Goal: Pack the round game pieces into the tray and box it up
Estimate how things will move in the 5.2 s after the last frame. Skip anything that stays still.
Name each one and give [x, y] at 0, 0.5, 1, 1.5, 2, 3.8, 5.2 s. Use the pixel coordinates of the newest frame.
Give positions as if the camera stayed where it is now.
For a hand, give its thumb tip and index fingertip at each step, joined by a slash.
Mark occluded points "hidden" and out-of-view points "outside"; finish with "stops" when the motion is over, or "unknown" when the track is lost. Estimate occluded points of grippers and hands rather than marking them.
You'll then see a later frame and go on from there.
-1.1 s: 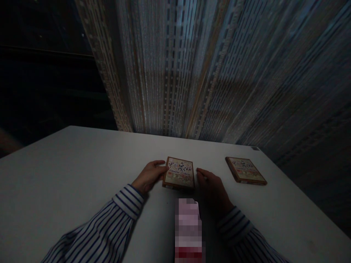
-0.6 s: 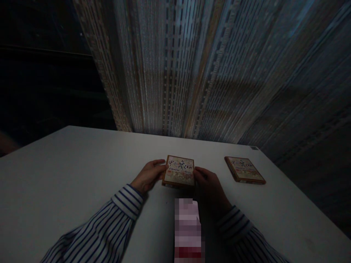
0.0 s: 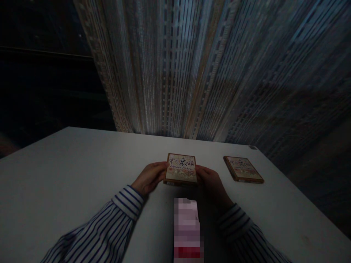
square brown checkers game box: [181, 169] [181, 169] [181, 171] [184, 171] [190, 173] [240, 200] [264, 211]
left hand: [170, 165]/[173, 164] [169, 165]/[173, 167] [170, 165]/[173, 166] [172, 166]/[174, 168] [178, 167]/[175, 173] [223, 192]/[218, 195] [244, 202]/[243, 202]
right hand: [194, 168]/[190, 166] [195, 168]/[191, 167] [196, 169]/[193, 168] [200, 170]/[198, 169] [207, 172]/[203, 172] [258, 199]/[250, 197] [283, 209]/[277, 208]

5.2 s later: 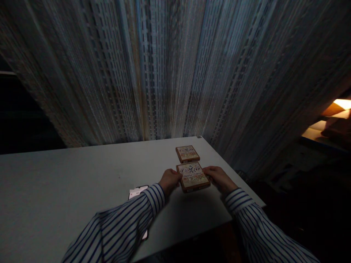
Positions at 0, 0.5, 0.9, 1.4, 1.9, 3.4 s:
left hand: [181, 175]/[180, 175] [185, 174]/[183, 175] [186, 174]/[184, 174] [187, 173]/[185, 173] [188, 172]/[186, 173] [189, 172]/[188, 173]

